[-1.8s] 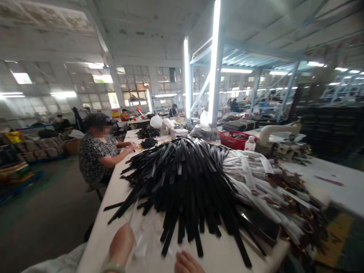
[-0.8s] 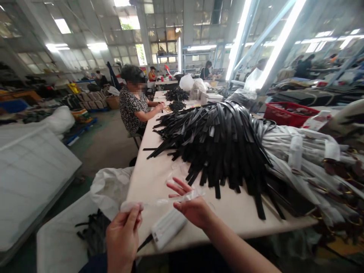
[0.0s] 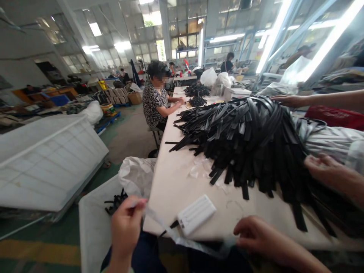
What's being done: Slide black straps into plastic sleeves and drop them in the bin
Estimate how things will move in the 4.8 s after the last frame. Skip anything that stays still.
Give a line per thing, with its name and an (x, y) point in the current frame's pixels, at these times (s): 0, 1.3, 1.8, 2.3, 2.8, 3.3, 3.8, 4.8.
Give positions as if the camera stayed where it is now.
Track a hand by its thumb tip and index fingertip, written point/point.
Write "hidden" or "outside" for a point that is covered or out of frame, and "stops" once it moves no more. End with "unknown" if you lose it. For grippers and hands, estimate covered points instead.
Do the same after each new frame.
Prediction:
clear plastic sleeve: (179, 239) (198, 201) (201, 201) (204, 201) (207, 200) (211, 210) (216, 213) (218, 208)
black strap: hidden hidden (281, 151) (271, 150) (256, 174) (242, 178) (243, 193) (227, 197)
right hand: (233, 243)/(231, 238) (204, 201)/(206, 203) (262, 158)/(266, 164) (251, 164)/(251, 172) (224, 186)/(228, 192) (223, 183)/(211, 183) (220, 191)/(207, 186) (235, 179)/(220, 175)

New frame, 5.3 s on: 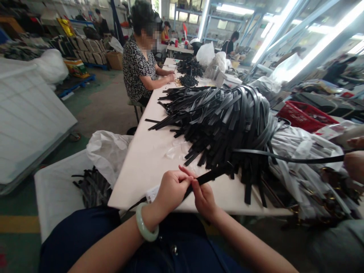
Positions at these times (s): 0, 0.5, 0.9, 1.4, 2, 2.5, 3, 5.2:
clear plastic sleeve: (190, 186) (219, 177) (173, 193) (171, 191) (143, 207) (56, 239) (69, 200) hidden
black strap: (205, 177) (214, 178) (173, 193) (169, 191) (143, 207) (54, 243) (68, 200) hidden
left hand: (193, 178)/(193, 190) (170, 202)/(161, 210) (162, 206)/(158, 212) (167, 215)/(171, 206) (107, 238)/(106, 246) unknown

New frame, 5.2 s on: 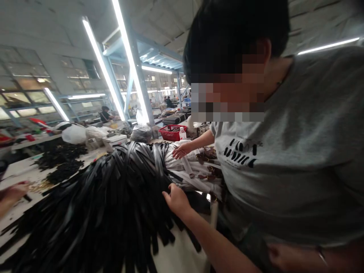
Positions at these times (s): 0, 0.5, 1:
black strap: hidden (162, 169) (146, 205)
right hand: (164, 193)/(167, 191) (150, 194)/(160, 185) (124, 241)/(135, 245)

